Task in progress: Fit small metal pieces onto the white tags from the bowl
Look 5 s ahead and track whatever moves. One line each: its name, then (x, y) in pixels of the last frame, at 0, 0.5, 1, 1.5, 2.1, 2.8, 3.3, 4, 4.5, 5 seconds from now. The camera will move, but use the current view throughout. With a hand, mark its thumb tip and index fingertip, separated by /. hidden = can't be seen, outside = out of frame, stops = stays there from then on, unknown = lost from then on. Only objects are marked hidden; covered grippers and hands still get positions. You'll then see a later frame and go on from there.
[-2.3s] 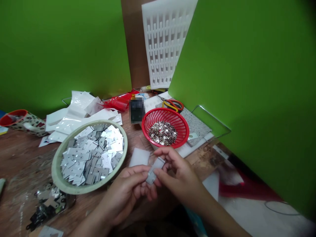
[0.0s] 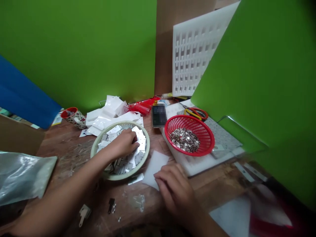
white rectangular tag: (243, 172) (243, 172) (243, 172) (243, 172) (243, 172) (243, 172) (243, 172) (243, 172) (252, 166) (251, 166)
white rectangular tag: hidden hidden (131, 139) (155, 164) (171, 179) (178, 182) (236, 171) (236, 170) (242, 169) (241, 168)
left hand: (139, 143)/(136, 143) (136, 145)/(134, 144) (129, 136)/(125, 137) (152, 152)/(149, 154) (170, 176)/(170, 184) (184, 184)/(179, 196) (189, 193)/(186, 194) (186, 193)/(184, 195) stops
right hand: (163, 179)/(156, 178) (181, 133)/(178, 134) (180, 130)/(178, 130) (180, 169)/(173, 168) (178, 178)/(174, 178) (188, 185)/(186, 184) (244, 174)/(242, 176) (245, 174)/(247, 174) (251, 173)/(252, 174) (253, 176)/(248, 169)

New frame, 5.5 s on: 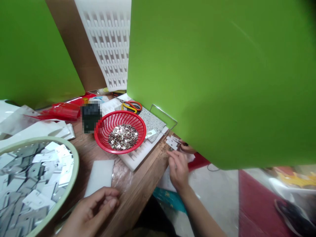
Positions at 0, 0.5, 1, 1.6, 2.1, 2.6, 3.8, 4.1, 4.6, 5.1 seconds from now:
white rectangular tag: hidden hidden hidden hidden (19, 198) (71, 210) (60, 235) outside outside outside
left hand: (118, 199)/(121, 199) (97, 221)/(103, 214) (90, 223)/(97, 217) outside/(80, 231) (63, 236)/(75, 226) (71, 217)/(79, 208) outside/(71, 230) outside/(67, 226) outside outside
right hand: (170, 159)/(165, 152) (135, 190)/(127, 184) (127, 194)/(116, 193) (58, 170)/(57, 174) (37, 177)/(40, 183) (87, 189)/(95, 196) (50, 193)/(42, 202) (61, 170)/(50, 171) (74, 227)/(61, 236) (75, 231)/outside

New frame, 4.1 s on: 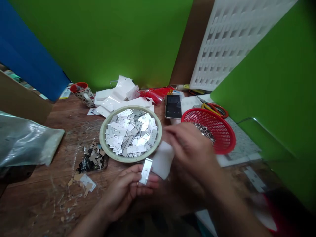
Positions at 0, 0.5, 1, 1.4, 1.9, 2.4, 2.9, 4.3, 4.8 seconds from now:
white rectangular tag: (146, 171) (128, 181) (124, 191) (174, 168) (172, 162) (174, 163) (177, 169) (159, 171) (144, 170)
left hand: (145, 174)/(151, 170) (130, 185)/(132, 187) (126, 192)/(129, 193) (173, 170)/(176, 165) (171, 166)/(175, 161) (174, 165)/(179, 163) (179, 170)/(183, 171) (158, 171)/(156, 176) (145, 172)/(144, 173)
right hand: (171, 133)/(164, 130) (159, 175)/(152, 173) (165, 178)/(156, 175) (202, 139)/(202, 140) (212, 127)/(206, 126) (208, 153)/(201, 148) (177, 168)/(180, 160) (178, 166)/(172, 162) (176, 172)/(171, 174)

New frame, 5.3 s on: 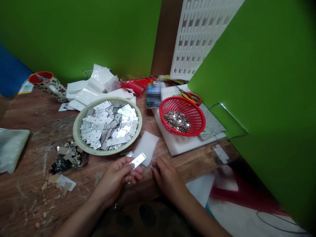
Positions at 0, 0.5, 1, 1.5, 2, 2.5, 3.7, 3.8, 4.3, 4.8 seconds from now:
white rectangular tag: (137, 161) (139, 157) (142, 156) (144, 156) (145, 160) (150, 159) (144, 167) (140, 174) (137, 167) (133, 167)
left hand: (137, 163)/(137, 164) (139, 157)/(140, 159) (144, 156)/(142, 158) (146, 157)/(145, 160) (151, 160)/(150, 163) (150, 160)/(150, 163) (148, 170)/(147, 172) (144, 180)/(143, 181) (137, 170)/(136, 173) (131, 165)/(133, 167)
right hand: (155, 168)/(153, 169) (156, 163)/(152, 164) (160, 159)/(157, 163) (158, 160)/(153, 161) (152, 158)/(149, 158) (152, 158)/(153, 153) (144, 167)/(147, 164) (139, 177)/(143, 173) (151, 159)/(144, 156) (171, 116)/(165, 116)

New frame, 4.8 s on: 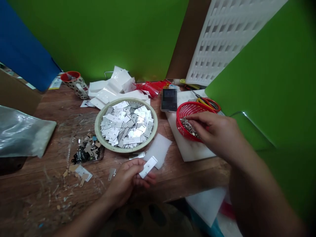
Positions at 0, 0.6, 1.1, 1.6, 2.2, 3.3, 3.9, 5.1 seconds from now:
white rectangular tag: (148, 167) (144, 169) hidden hidden (155, 163) (159, 158) (148, 158) (148, 157)
left hand: (146, 165)/(148, 167) (143, 168)/(143, 171) (132, 169)/(134, 176) unknown
right hand: (192, 122)/(185, 120) (154, 153)/(144, 150) (84, 159)/(83, 165) (96, 155)/(91, 158) (165, 180)/(158, 176) (159, 177)/(154, 172) (154, 157)/(153, 160) (151, 158)/(147, 153)

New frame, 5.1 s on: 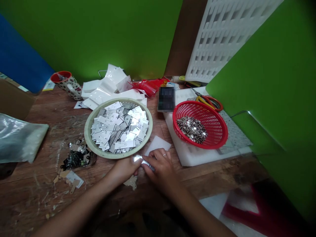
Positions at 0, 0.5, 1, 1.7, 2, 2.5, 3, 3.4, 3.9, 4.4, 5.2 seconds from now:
white rectangular tag: (142, 162) (144, 162) (145, 162) (149, 164) (150, 165) (146, 163) (144, 163) (144, 163) (144, 163) (144, 163) hidden
left hand: (144, 159)/(140, 167) (140, 162)/(139, 158) (141, 161)/(140, 160) (144, 164)/(144, 163) (143, 165)/(144, 164) (130, 169)/(129, 168) (125, 186)/(130, 183) (101, 150)/(104, 149) (106, 133)/(110, 128) unknown
right hand: (145, 163)/(141, 158) (147, 164)/(142, 159) (150, 166)/(147, 160) (157, 169)/(154, 162) (157, 169)/(154, 164) (159, 171)/(155, 165) (136, 183)/(135, 184) (155, 176)/(151, 168) (148, 187)/(141, 184) (187, 180)/(182, 177) (200, 125)/(198, 125)

